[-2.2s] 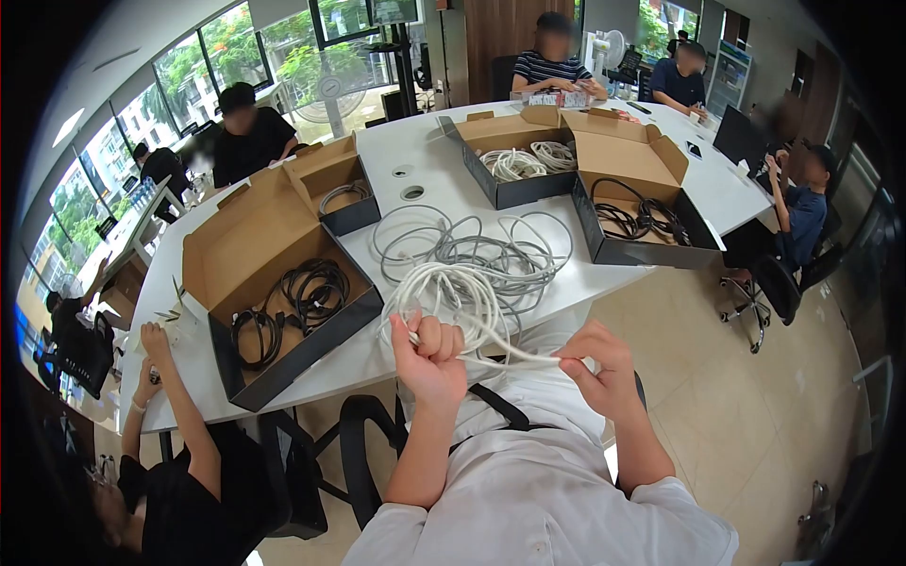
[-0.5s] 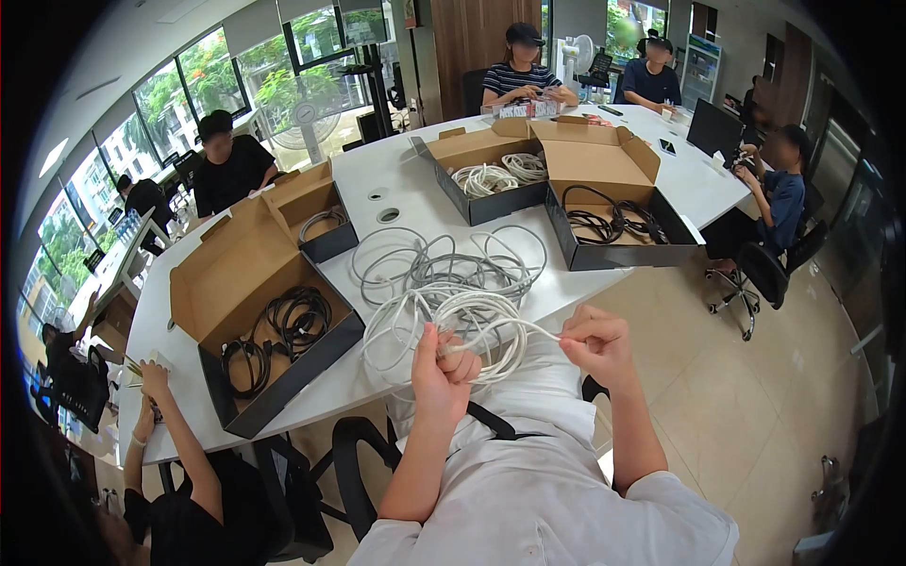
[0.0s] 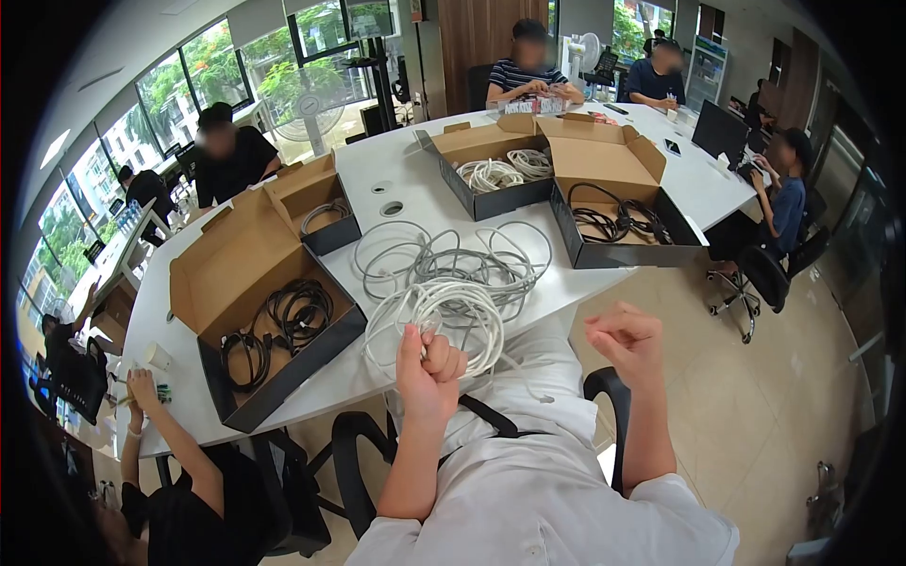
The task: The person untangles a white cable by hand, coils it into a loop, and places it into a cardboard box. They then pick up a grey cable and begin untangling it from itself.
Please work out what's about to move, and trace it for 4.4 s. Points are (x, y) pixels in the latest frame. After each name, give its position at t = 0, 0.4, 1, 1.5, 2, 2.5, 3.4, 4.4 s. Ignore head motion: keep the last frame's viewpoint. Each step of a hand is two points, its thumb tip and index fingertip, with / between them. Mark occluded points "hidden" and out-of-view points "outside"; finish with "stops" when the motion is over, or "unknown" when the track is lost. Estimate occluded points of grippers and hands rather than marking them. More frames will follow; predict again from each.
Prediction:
white cable: (456, 325) (450, 326) (427, 320) (487, 344) (506, 341) (531, 343) (508, 336) (525, 338)
left hand: (404, 326)/(430, 345) (386, 315)/(394, 333) (367, 315)/(370, 333) (442, 345)/(472, 367) (443, 329)/(460, 355) (468, 325)/(486, 351) (461, 324)/(475, 350) (519, 342)/(516, 361)
right hand: (590, 332)/(593, 334) (556, 343)/(548, 315) (528, 378)/(521, 373) (521, 358)/(533, 352) (542, 325)/(540, 303) (639, 262)/(636, 261) (550, 335)/(565, 337) (529, 326)/(540, 297)

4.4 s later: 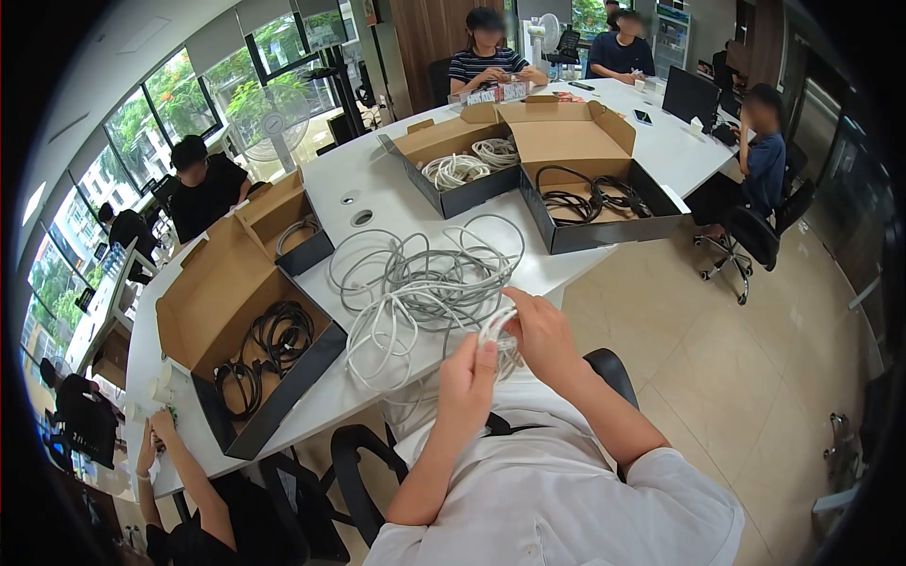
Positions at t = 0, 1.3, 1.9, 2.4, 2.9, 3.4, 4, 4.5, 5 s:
white cable: (498, 337) (518, 341) (510, 336) (507, 321) (490, 284) (453, 155) (458, 170) stops
white cable: (385, 333) (385, 333) (385, 333) (385, 333) (385, 333) (385, 333) (385, 333) (385, 333) (350, 272)
left hand: (490, 343)/(492, 361) (461, 314)/(477, 340) (491, 329)/(502, 336) (493, 321)/(480, 294) (458, 262)/(466, 252) (453, 252)/(456, 235) (456, 268)/(463, 253) (393, 308)/(385, 288) (307, 315)/(299, 306)
right hand: (503, 323)/(511, 293) (555, 315)/(540, 308) (516, 328)/(518, 293) (514, 310)/(506, 289) (483, 253)/(473, 236) (445, 126)/(453, 134) (430, 126)/(446, 125) (455, 239)/(471, 228) (497, 53)/(476, 66)

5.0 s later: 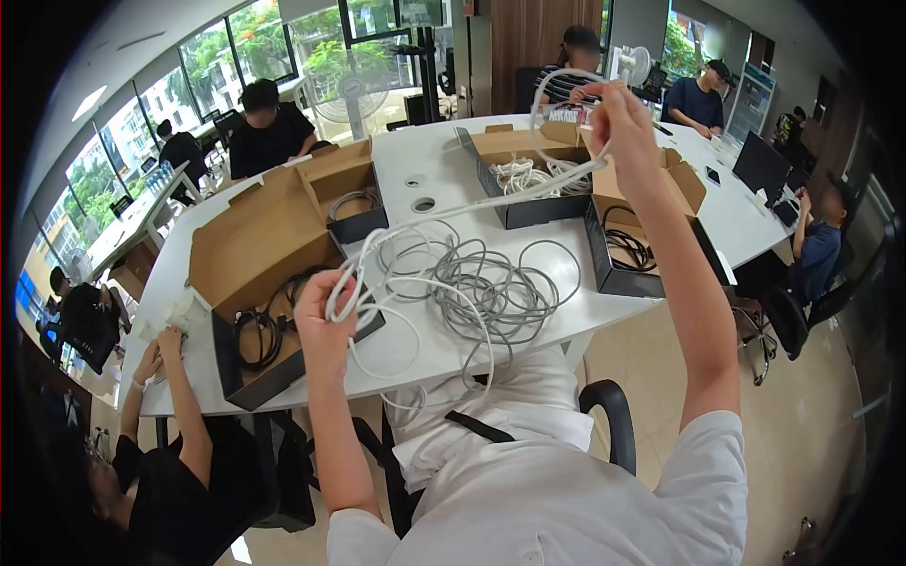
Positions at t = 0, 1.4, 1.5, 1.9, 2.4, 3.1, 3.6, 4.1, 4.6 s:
white cable: (411, 262) (466, 274) (451, 278) (428, 294) (426, 313) (436, 307) (450, 300) (474, 306) (461, 349)
left hand: (356, 294)/(350, 282) (373, 327)/(365, 324) (355, 318)/(362, 320) (312, 314)/(327, 313) (341, 292)/(367, 274) (255, 318)/(286, 284) (236, 336)/(258, 300) (267, 327)/(299, 306) (351, 300)/(363, 297)
right hand: (611, 88)/(586, 94) (689, 141)/(663, 134) (691, 147)/(666, 142) (658, 170)/(643, 172) (480, 348)/(483, 319) (532, 312)/(517, 300) (634, 278)/(631, 253) (674, 285)/(663, 282) (512, 354)/(519, 352)

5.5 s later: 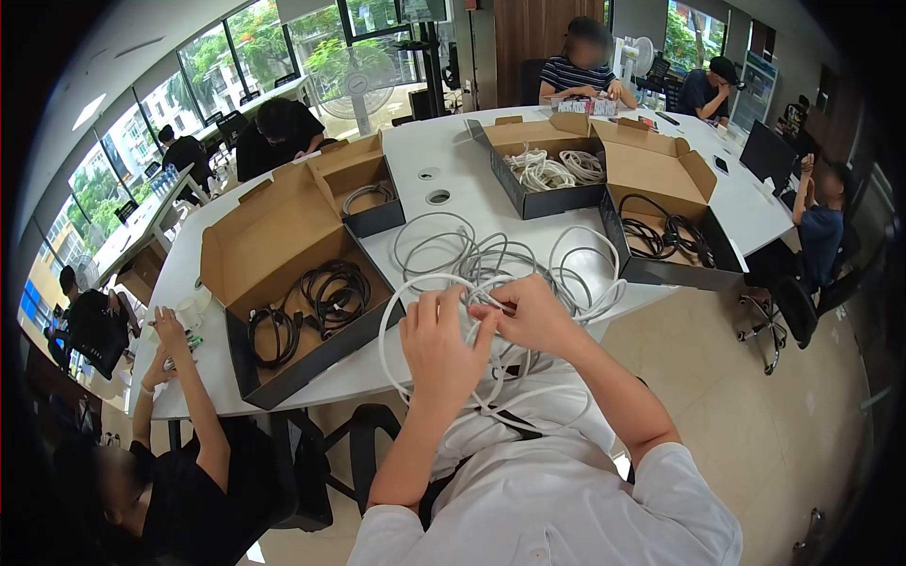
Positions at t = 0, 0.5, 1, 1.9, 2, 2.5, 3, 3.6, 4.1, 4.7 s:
white cable: (474, 333) (505, 314) (500, 342) (499, 387) (508, 399) (625, 343) (559, 323) (599, 296) (583, 345) (579, 329)
left hand: (486, 310)/(464, 304) (458, 302)/(455, 325) (354, 302)/(367, 338) (370, 340)/(367, 366) (392, 349)/(373, 352) (557, 320)/(552, 273) (526, 279)/(536, 269) (597, 346)/(604, 341) (528, 301)/(587, 326) (552, 319)/(548, 311)
right hand: (485, 311)/(506, 314) (581, 302)/(588, 318) (715, 261)/(702, 270) (776, 275)/(759, 287) (760, 270)/(742, 296) (675, 276)/(671, 330) (646, 315)/(617, 352) (626, 276)/(610, 289) (620, 313)/(615, 313) (628, 291)/(627, 250)

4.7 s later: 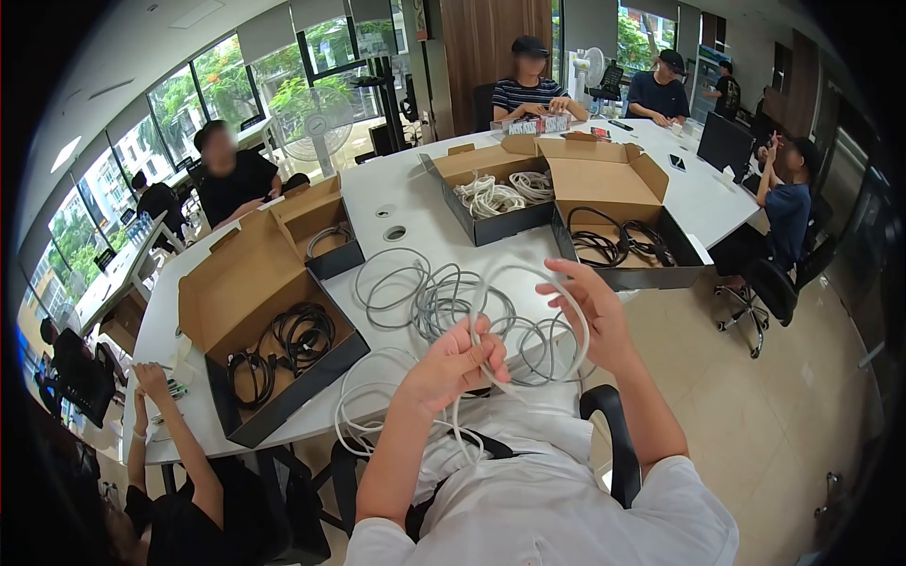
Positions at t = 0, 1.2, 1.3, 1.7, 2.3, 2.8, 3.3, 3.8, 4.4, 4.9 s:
white cable: (517, 347) (448, 350) (454, 352) (471, 345) (456, 361) (455, 368) (462, 378) (470, 377) (390, 398) (368, 399)
left hand: (489, 341)/(486, 333) (392, 298)/(411, 307) (408, 307)/(418, 315) (436, 317)/(427, 317) (426, 346)/(417, 343) (442, 360)/(447, 356) (413, 367)/(436, 398) (423, 362)/(440, 395) (334, 336)/(342, 351) (348, 356)/(356, 371)
right hand: (562, 304)/(555, 266) (510, 329)/(501, 327) (535, 310)/(521, 314) (509, 326)/(499, 303) (506, 338)/(492, 320) (503, 334)/(489, 340) (489, 323)/(482, 314) (494, 331)/(487, 328) (266, 314)/(237, 257) (219, 315)/(207, 266)

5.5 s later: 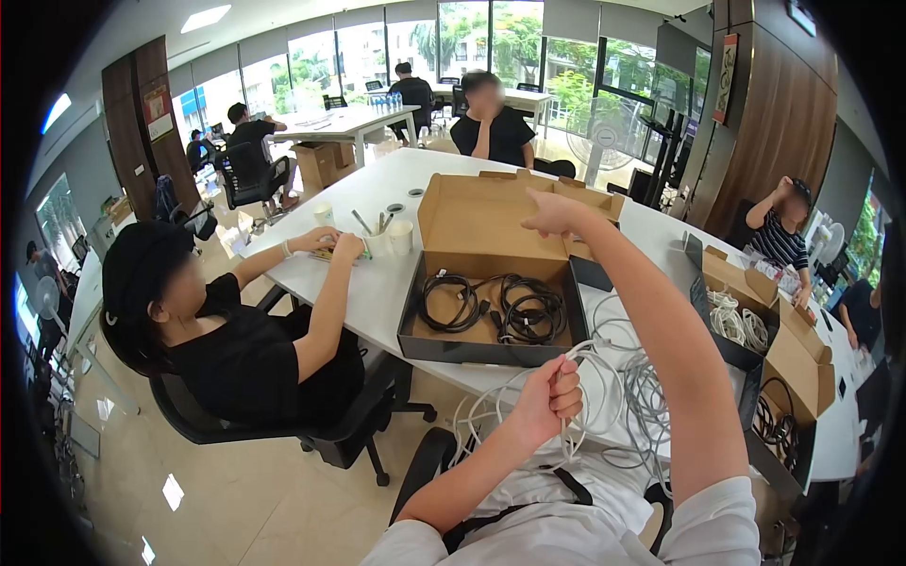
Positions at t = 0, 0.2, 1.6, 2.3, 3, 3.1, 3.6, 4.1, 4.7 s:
white cable: (578, 400) (588, 402) (678, 430) (661, 442) (636, 443) (658, 453) (688, 477) (712, 429) (680, 390)
left hand: (563, 357)/(562, 374) (571, 359)/(568, 377) (650, 389)/(644, 417) (640, 408)/(641, 384) (631, 418)/(631, 405) (658, 437)/(657, 427) (656, 483)/(662, 479) (673, 443)/(659, 454) (635, 410)/(639, 429)
right hand: (528, 229)/(534, 189) (559, 238)/(561, 198) (736, 432)/(707, 421) (716, 435)/(688, 455) (693, 437)/(673, 450) (703, 443)/(683, 457) (740, 448)/(718, 474) (756, 455)/(765, 444) (710, 422)/(688, 415)

